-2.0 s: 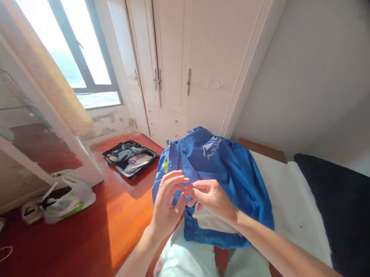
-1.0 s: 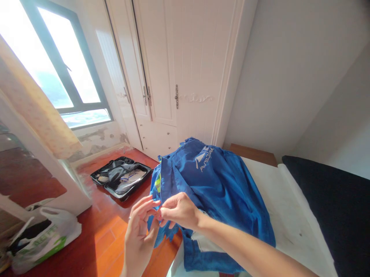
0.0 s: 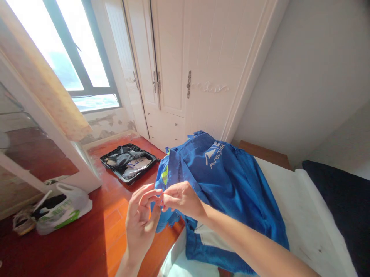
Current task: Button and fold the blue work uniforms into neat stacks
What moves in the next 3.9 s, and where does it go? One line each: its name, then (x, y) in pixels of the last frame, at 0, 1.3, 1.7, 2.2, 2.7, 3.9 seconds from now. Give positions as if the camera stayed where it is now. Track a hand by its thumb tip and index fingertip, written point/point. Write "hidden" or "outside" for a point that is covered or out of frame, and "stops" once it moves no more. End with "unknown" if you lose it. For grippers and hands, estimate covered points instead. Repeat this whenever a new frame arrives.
blue work jacket with reflective stripes: (224, 189) (224, 189) (224, 189) (206, 176) (208, 175) (336, 154)
left hand: (160, 203)/(151, 188) (167, 181)/(158, 172) (175, 174)/(165, 165) (176, 176)/(173, 168) (182, 181)/(181, 173) unknown
right hand: (163, 200)/(160, 206) (185, 171)/(185, 174) (209, 155)/(208, 153) (204, 140)/(196, 135) (219, 129)/(214, 131) unknown

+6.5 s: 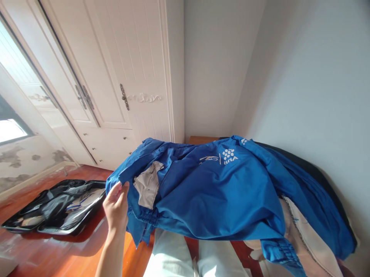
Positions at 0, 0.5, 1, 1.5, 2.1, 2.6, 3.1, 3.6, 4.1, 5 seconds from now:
blue work jacket with reflective stripes: (211, 189) (220, 190) (218, 195) (208, 187) (202, 190) (201, 192) (199, 193) (198, 195) (198, 193) (198, 196)
left hand: (130, 184)/(126, 183) (181, 209)/(186, 199) (182, 221)/(180, 217) (186, 218)/(186, 222) (182, 220)/(184, 221) (184, 228)/(186, 239) (187, 236)/(187, 251) (186, 236)/(188, 243) (182, 237)/(184, 241) (183, 240)/(180, 236)

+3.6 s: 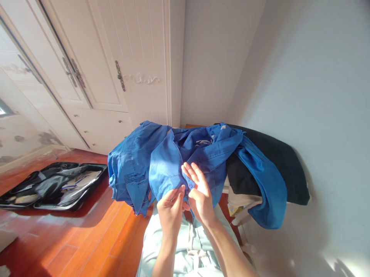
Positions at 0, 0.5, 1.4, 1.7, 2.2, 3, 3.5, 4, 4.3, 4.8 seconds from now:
left hand: (185, 188)/(186, 195) (182, 189)/(182, 194) (183, 190)/(179, 190) (184, 190)/(179, 189) (182, 191)/(180, 186) (181, 189)/(175, 178) (179, 182)/(183, 181) (181, 183)/(185, 183) (182, 183)/(186, 187) (185, 187)/(189, 190)
right hand: (190, 193)/(192, 164) (187, 185)/(189, 168) (189, 187)/(183, 182) (188, 187)/(182, 182) (188, 188)/(183, 180) (190, 182)/(181, 178) (188, 184)/(181, 180) (186, 185)/(183, 183) (190, 183)/(186, 186) (191, 189)/(189, 192)

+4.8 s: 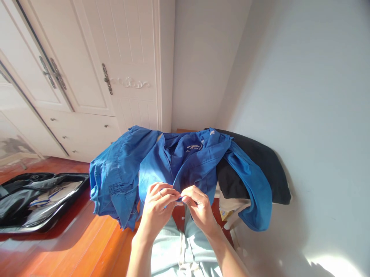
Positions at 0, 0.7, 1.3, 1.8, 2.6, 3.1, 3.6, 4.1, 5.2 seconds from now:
blue work jacket with reflective stripes: (185, 168) (186, 169) (183, 175) (183, 176) (186, 178) (187, 178) (194, 177) (196, 177) (194, 167)
left hand: (175, 196)/(180, 200) (180, 198)/(184, 201) (177, 219)/(177, 219) (168, 216)/(167, 205) (166, 149)/(166, 147) (165, 141)/(163, 142) (192, 155)/(198, 153) (189, 145)/(192, 137) (194, 133)/(194, 134)
right hand: (182, 198)/(180, 202) (186, 199)/(184, 203) (210, 171)/(210, 163) (217, 136)/(222, 138) (219, 137)/(219, 129) (214, 140)/(211, 141) (201, 139)/(202, 142) (208, 142)/(210, 147) (194, 138)/(194, 139)

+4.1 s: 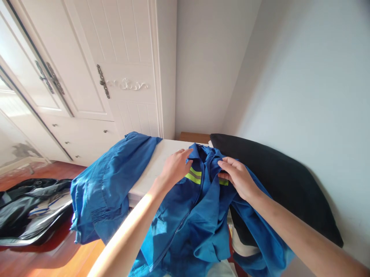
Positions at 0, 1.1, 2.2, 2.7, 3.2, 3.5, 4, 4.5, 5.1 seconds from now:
blue work jacket with reflective stripes: (199, 212) (198, 195) (196, 193) (196, 193) (196, 192) (193, 190) (194, 191) (195, 190) (196, 194)
left hand: (191, 161)/(195, 150) (197, 146)/(198, 146) (198, 156)/(198, 153) stops
right hand: (217, 161)/(219, 166) (197, 152)/(198, 152) (202, 157)/(199, 153) (201, 158)/(198, 154) (200, 157)/(199, 154) (199, 159)/(195, 153) (198, 160)/(194, 151) (201, 159)/(197, 151) (201, 158)/(198, 156)

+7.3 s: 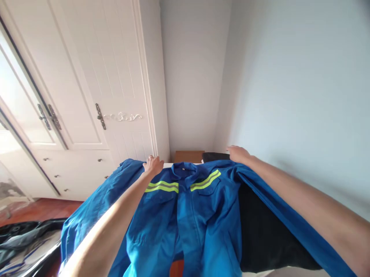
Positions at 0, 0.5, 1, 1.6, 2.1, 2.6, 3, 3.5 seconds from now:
blue work jacket with reflective stripes: (186, 219) (186, 218) (186, 214) (189, 211) (191, 211) (190, 212) (189, 213) (190, 216)
left hand: (163, 159)/(161, 160) (179, 171)/(174, 172) (186, 169)/(185, 167) (190, 166)/(188, 172) (188, 167)/(188, 168) (192, 176)/(188, 169) (178, 172)/(174, 169) (176, 174)/(173, 170)
right hand: (230, 155)/(226, 154) (193, 168)/(198, 173) (194, 165)/(193, 163) (192, 168)/(192, 162) (196, 168)/(196, 162) (194, 173)/(191, 170) (193, 174)/(192, 173) (191, 176)/(189, 168)

